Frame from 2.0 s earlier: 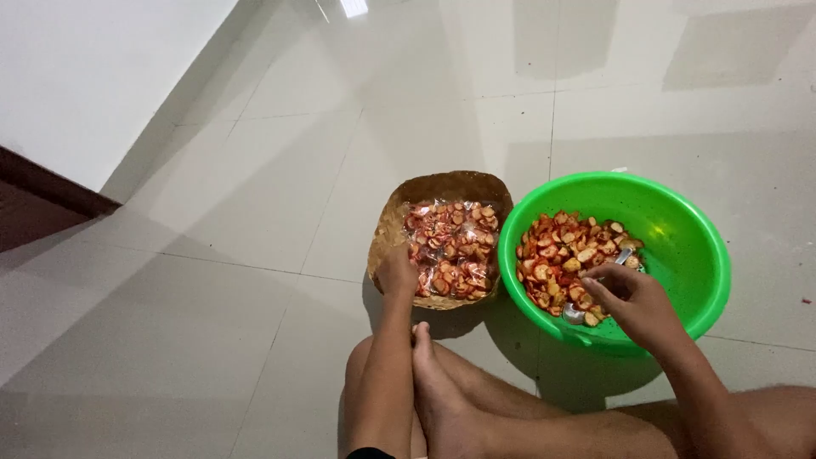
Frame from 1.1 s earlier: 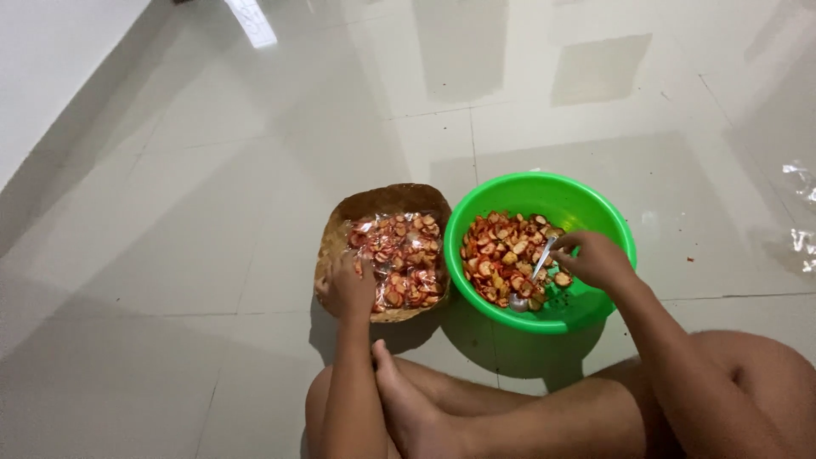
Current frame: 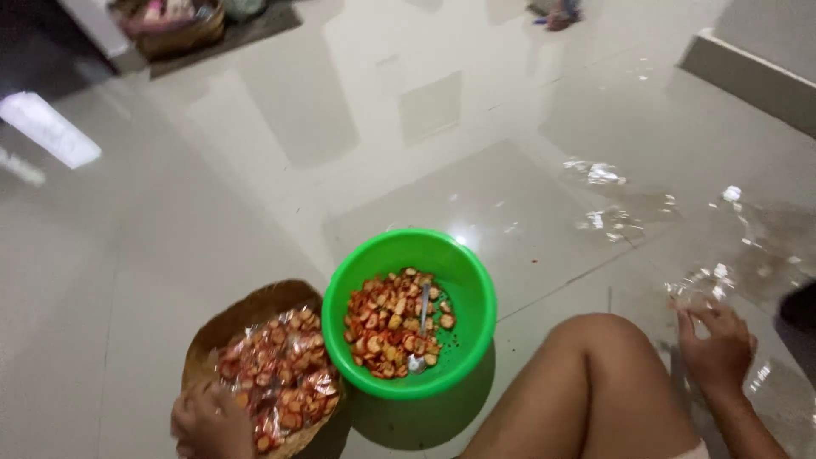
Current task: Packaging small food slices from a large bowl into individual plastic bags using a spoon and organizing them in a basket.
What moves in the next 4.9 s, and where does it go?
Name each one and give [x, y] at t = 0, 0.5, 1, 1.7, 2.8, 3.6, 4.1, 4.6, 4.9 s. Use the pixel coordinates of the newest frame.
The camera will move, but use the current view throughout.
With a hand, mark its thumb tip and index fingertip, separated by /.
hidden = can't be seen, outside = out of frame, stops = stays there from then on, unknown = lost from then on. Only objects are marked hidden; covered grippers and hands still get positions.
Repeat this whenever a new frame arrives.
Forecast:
clear plastic bag: [699, 291] [495, 285] [380, 309] [394, 314] [391, 317] [366, 319] [364, 313] [360, 319] [350, 316]
left hand: [213, 392]/[213, 378] [380, 361]/[373, 324] [396, 343]/[393, 344] [374, 331]/[358, 321] [354, 329]/[354, 328] [331, 338]/[333, 333] [323, 333]/[327, 327] [321, 330]/[324, 325] [312, 338]/[315, 332]
right hand: [682, 316]/[683, 312] [540, 283]/[529, 284] [400, 293]/[387, 292] [425, 274]/[421, 274] [423, 277]/[419, 278] [423, 324]/[421, 322] outside/[465, 455] unknown

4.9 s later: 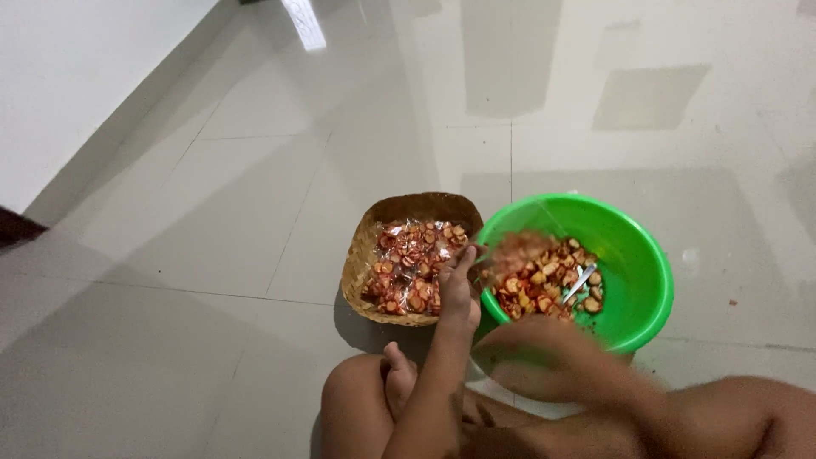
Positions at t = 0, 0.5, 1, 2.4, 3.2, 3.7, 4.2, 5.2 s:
metal spoon: [574, 289] [554, 314] [554, 310] [581, 277] [578, 287] [573, 285] [613, 252] [596, 269]
clear plastic bag: [513, 252] [515, 252] [509, 251] [518, 255] [516, 260] [516, 258] [533, 257] [543, 268]
left hand: [472, 252]/[475, 250] [474, 249]/[476, 247] [473, 248]/[475, 245] [479, 252]/[480, 254] [483, 264]/[477, 263] [483, 255]/[479, 261] [497, 256]/[496, 257] [515, 263]/[512, 260]
right hand: [493, 377]/[489, 350] [569, 297]/[563, 292] [573, 303]/[566, 302] [598, 284]/[596, 288] [596, 295]/[595, 298] [593, 290]/[587, 288] [652, 264]/[638, 264] [628, 277]/[613, 273]

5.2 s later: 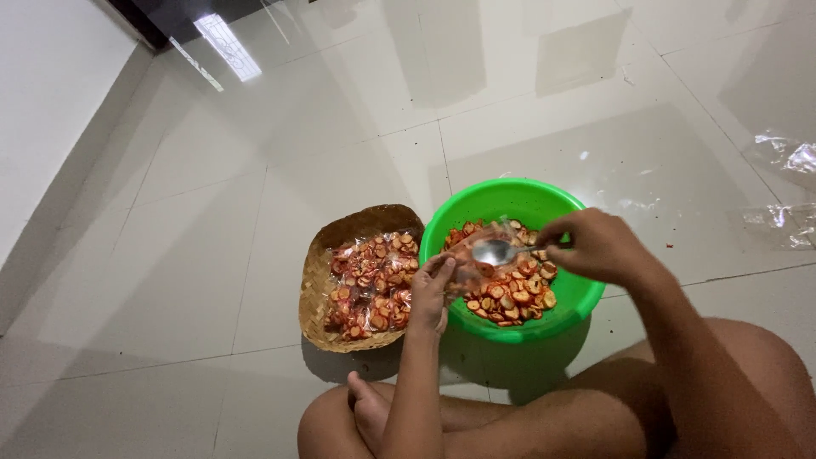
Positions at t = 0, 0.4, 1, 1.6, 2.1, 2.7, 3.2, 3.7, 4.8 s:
metal spoon: [518, 250] [543, 239] [512, 286] [511, 280] [529, 264] [545, 229] [529, 271] [525, 271] [538, 273]
clear plastic bag: [481, 256] [466, 250] [469, 256] [457, 249] [459, 249] [467, 255] [475, 255] [456, 252] [456, 252]
left hand: [452, 258]/[451, 255] [438, 258]/[439, 254] [428, 256]/[431, 255] [419, 259]/[424, 253] [422, 258]/[422, 254] [431, 259]/[430, 257] [437, 252]/[438, 253] [422, 258]/[423, 261] [422, 259]/[420, 262]
right hand: [549, 250]/[537, 248] [587, 238]/[571, 242] [530, 281]/[529, 280] [534, 274]/[535, 274] [549, 259]/[544, 258] [576, 234]/[566, 230] [551, 265]/[553, 268] [544, 271]/[540, 269] [560, 268]/[555, 266]

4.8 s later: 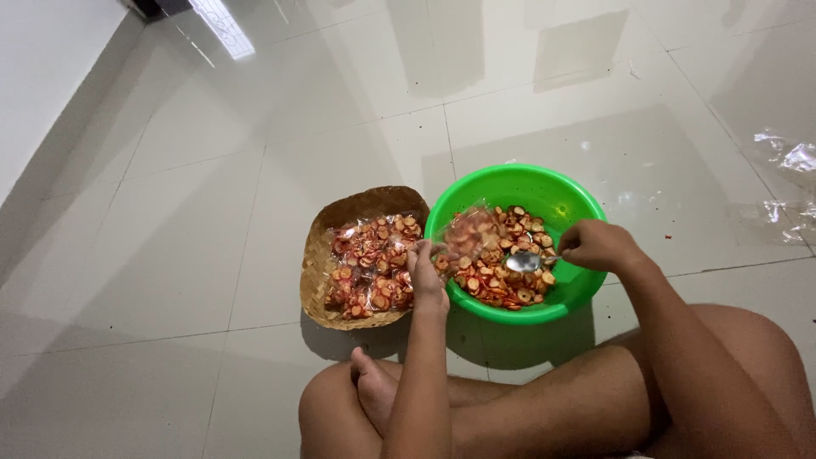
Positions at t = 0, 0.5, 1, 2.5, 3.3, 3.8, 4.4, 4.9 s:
metal spoon: [542, 260] [527, 275] [572, 234] [571, 226] [516, 266] [560, 233] [557, 228] [526, 259]
right hand: [565, 255]/[559, 253] [545, 269]/[537, 270] [593, 235]/[587, 235] [591, 231]/[586, 228] [534, 266]/[528, 266] [579, 238]/[573, 236] [576, 236]/[570, 234] [540, 261]/[532, 260]

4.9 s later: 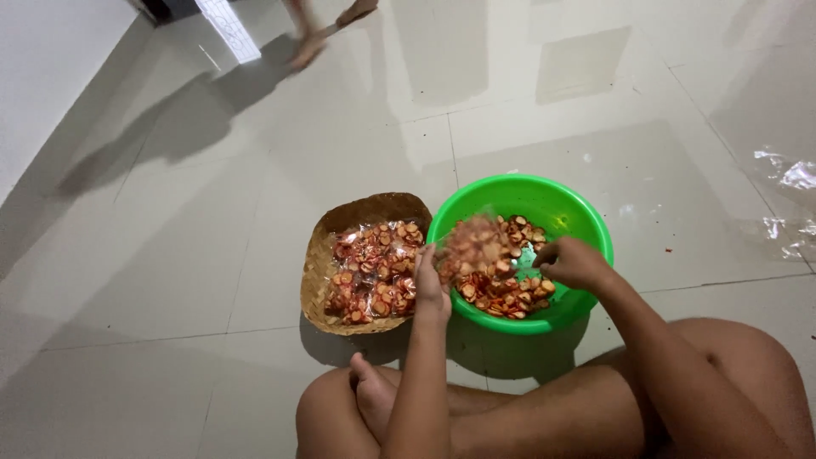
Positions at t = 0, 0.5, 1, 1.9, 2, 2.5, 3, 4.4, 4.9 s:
metal spoon: [525, 266] [560, 236] [558, 248] [552, 226] [542, 219] [525, 261] [551, 242] [518, 262] [510, 273]
right hand: [539, 269]/[532, 268] [587, 245]/[581, 245] [575, 252]/[574, 247] [583, 235]/[577, 230] [571, 230]/[563, 223] [542, 270]/[543, 270] [570, 249]/[564, 245] [541, 267]/[533, 264] [526, 276]/[519, 273]

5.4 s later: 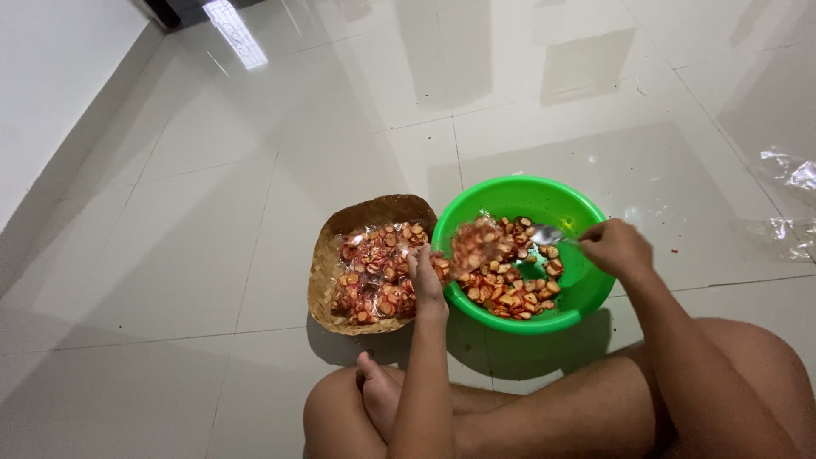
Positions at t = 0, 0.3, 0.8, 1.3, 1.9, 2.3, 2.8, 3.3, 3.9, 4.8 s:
metal spoon: [564, 238] [549, 222] [523, 269] [577, 237] [558, 244] [528, 268] [555, 249] [565, 239] [562, 236] [529, 276]
clear plastic bag: [467, 246] [473, 247] [461, 245] [471, 246] [470, 241] [480, 241] [487, 246] [472, 248] [492, 245] [495, 243]
left hand: [426, 246]/[428, 251] [432, 244]/[434, 249] [421, 244]/[435, 249] [432, 242]/[431, 250] [452, 244]/[434, 245] [449, 242]/[453, 248] [456, 242]/[455, 244] [448, 245]/[444, 245] [463, 248]/[458, 246] [468, 248]/[459, 246]
right hand: [585, 246]/[580, 242] [580, 233]/[570, 227] [539, 275]/[531, 273] [596, 245]/[588, 243] [583, 247]/[574, 244] [546, 270]/[542, 269] [569, 254]/[568, 253] [584, 242]/[585, 236] [594, 241]/[584, 237] [543, 274]/[537, 270]

